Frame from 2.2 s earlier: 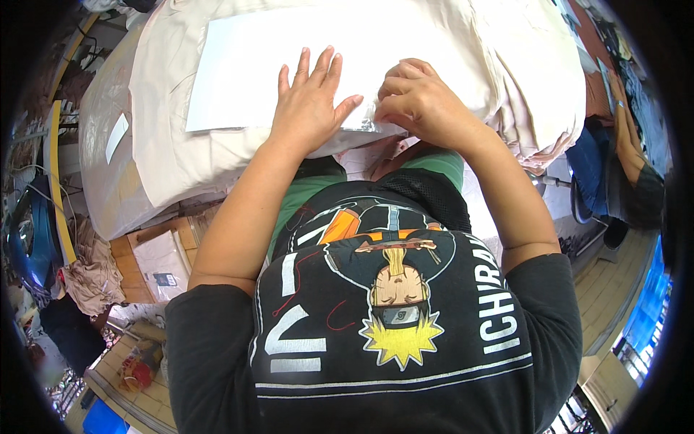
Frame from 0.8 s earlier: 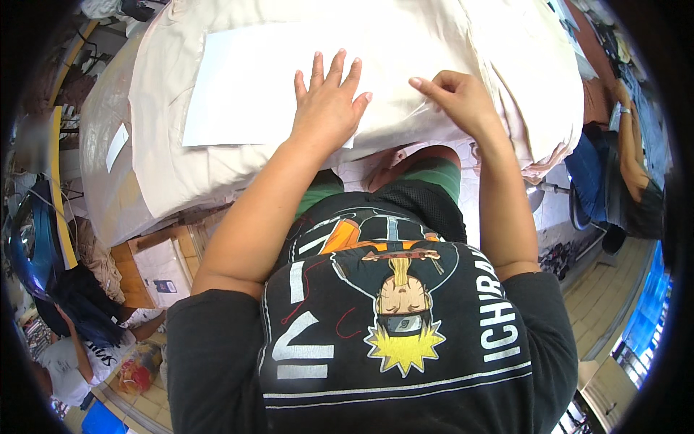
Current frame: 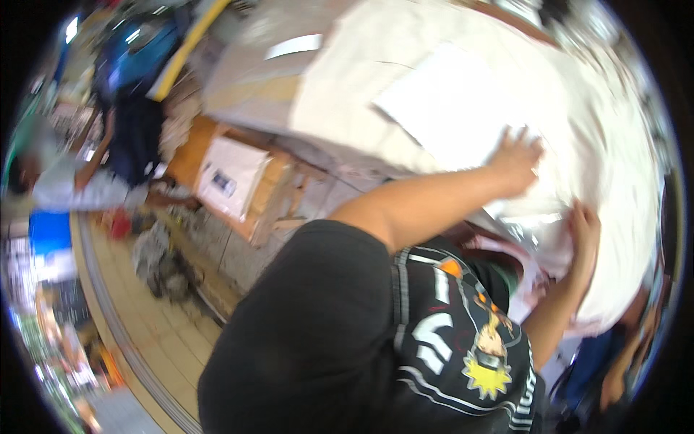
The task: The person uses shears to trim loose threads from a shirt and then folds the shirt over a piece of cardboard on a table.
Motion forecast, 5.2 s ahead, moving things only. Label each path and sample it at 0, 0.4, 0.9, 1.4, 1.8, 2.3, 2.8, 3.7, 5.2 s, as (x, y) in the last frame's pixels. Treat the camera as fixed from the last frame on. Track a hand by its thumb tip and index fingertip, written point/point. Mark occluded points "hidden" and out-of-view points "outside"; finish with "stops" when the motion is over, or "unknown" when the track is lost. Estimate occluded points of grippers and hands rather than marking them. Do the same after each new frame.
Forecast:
white and grey cardboard sheet: (460, 117) (457, 116) (462, 126) (460, 119) (460, 119) (460, 119) (445, 112) (657, 234) (545, 144)
clear plastic bag: (501, 174) (497, 150) (499, 169) (514, 176) (492, 146) (485, 142) (460, 133) (477, 36) (651, 232)
left hand: (529, 179)/(538, 151) (541, 171)/(545, 141) (538, 167)/(541, 140) (532, 188)/(529, 181) (552, 178)/(551, 172) (532, 160)/(532, 149) (406, 86)/(390, 59) (406, 2)/(407, 1) (608, 228)/(614, 188)
right hand: (574, 197)/(570, 210) (558, 165)/(566, 174) (580, 199)/(573, 210) (551, 203)/(548, 196) (540, 177)/(540, 185) (539, 164)/(545, 160) (492, 152)/(492, 153) (638, 289)/(642, 282) (629, 246)/(642, 227)

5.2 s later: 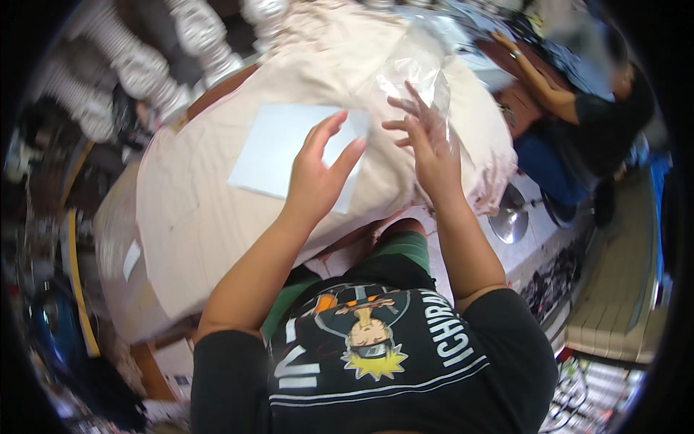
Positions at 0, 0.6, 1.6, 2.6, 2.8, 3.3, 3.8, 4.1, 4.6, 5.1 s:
clear plastic bag: (418, 81) (312, 118) (568, 112) (386, 73) (302, 95) (149, 145) (138, 84) (137, 90) (131, 93) (135, 119)
left hand: (368, 146)/(347, 115) (304, 133)/(304, 118) (490, 99)/(486, 83) (379, 78)/(389, 80) (255, 135)/(247, 110) (120, 155)/(117, 148) (128, 96)/(119, 96) (144, 94)/(139, 106) (135, 99)/(130, 111) (142, 145)/(145, 130)
right hand: (410, 121)/(409, 91) (317, 196)/(318, 121) (579, 123)/(585, 112) (391, 142)/(381, 120) (330, 144)/(317, 134) (264, 199)/(252, 183) (298, 162)/(289, 149) (295, 166)/(288, 155) (297, 165)/(291, 155) (288, 172)/(282, 160)

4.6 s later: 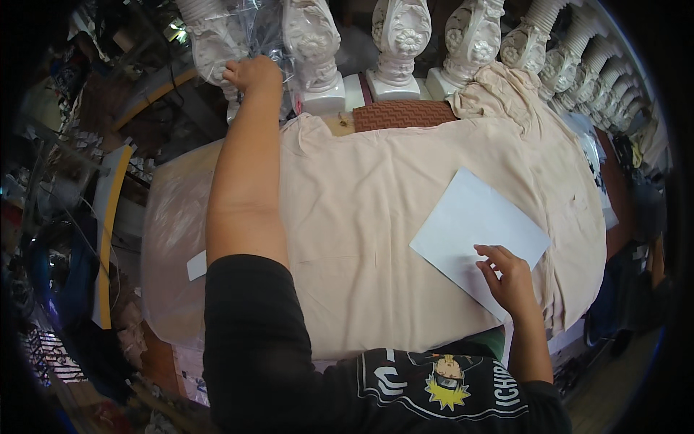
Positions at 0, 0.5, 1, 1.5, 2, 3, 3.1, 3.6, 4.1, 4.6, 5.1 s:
white and grey cardboard sheet: (477, 235) (477, 235) (477, 235) (479, 236) (477, 234) (361, 257) (360, 258) (306, 231) (329, 257) (316, 255) (312, 259)
clear plastic bag: (266, 49) (273, 87) (273, 87) hidden hidden hidden hidden hidden hidden hidden hidden
left hand: (273, 60)/(256, 70) (400, 197)/(407, 170) unknown
right hand: (482, 265)/(480, 251) (492, 282)/(490, 267) (568, 277)/(571, 259) (528, 237)/(538, 210) (527, 232)/(536, 209) (421, 207)/(421, 206) (416, 196)/(414, 199) (426, 220)/(429, 211) (413, 267)/(411, 242) (385, 252)/(391, 231) (383, 255)/(390, 229)

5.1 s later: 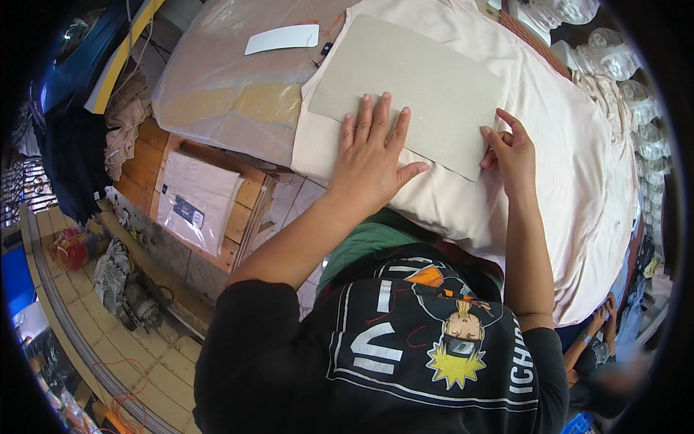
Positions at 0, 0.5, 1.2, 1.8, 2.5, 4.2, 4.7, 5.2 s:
left hand: (425, 168)/(406, 110) (423, 116)/(396, 70) (423, 105)/(396, 59) (422, 107)/(393, 63) unknown

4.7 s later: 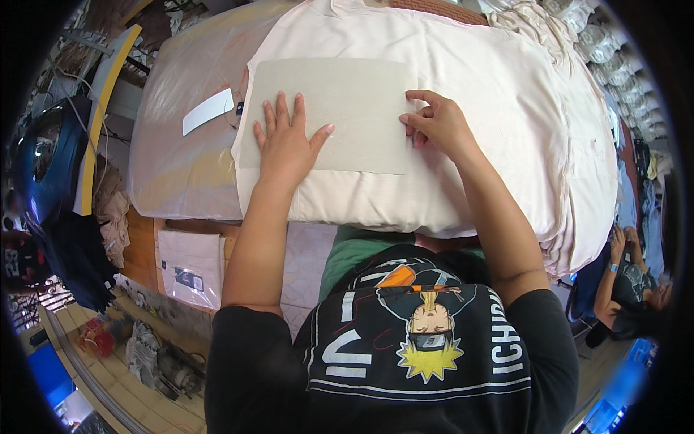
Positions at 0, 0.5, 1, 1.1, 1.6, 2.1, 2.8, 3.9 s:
pale pink shirt: (418, 125) (418, 125) (422, 127) (420, 121) (412, 124) (398, 89) (404, 98) (400, 107)
left hand: (329, 128)/(295, 97) (253, 203)/(257, 203) (306, 226)/(295, 215) (304, 238)/(293, 231) (243, 274)/(252, 266) (197, 46)/(219, 58) (244, 145)/(221, 146) (201, 157)/(199, 161)
right hand: (407, 119)/(408, 100) (542, 187)/(540, 186) (521, 227)/(514, 218) (530, 230)/(522, 220) (567, 237)/(568, 227) (573, 120)/(569, 114) (553, 158)/(556, 159) (557, 168)/(557, 170)

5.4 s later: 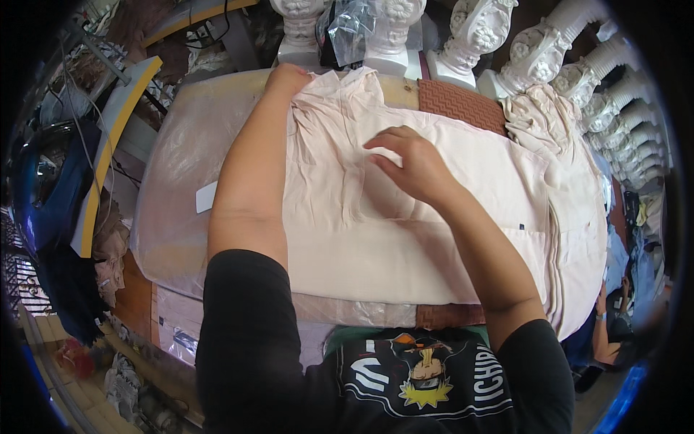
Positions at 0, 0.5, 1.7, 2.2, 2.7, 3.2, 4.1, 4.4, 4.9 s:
white and grey cardboard sheet: hidden hidden (296, 189) (297, 187) (300, 204) (293, 203) stops
pale pink shirt: (412, 206) (396, 217) (391, 229) (391, 226) (388, 233) (391, 234) (400, 222) (412, 235) (395, 221)
left hand: (311, 79)/(302, 77) (338, 48)/(334, 41) (257, 173)/(245, 161) (255, 174)/(254, 164) (259, 225)/(236, 212) (256, 221)/(242, 218) (248, 211)/(234, 192) (310, 227)/(315, 211) (315, 226)/(313, 218)
right hand: (378, 161)/(373, 150) (353, 126)/(355, 101) (366, 131)/(363, 113) (370, 134)/(366, 117) (371, 131)/(368, 118) (364, 125)/(360, 110) (479, 229)/(476, 221) (430, 243)/(447, 232) (437, 227)/(445, 215)

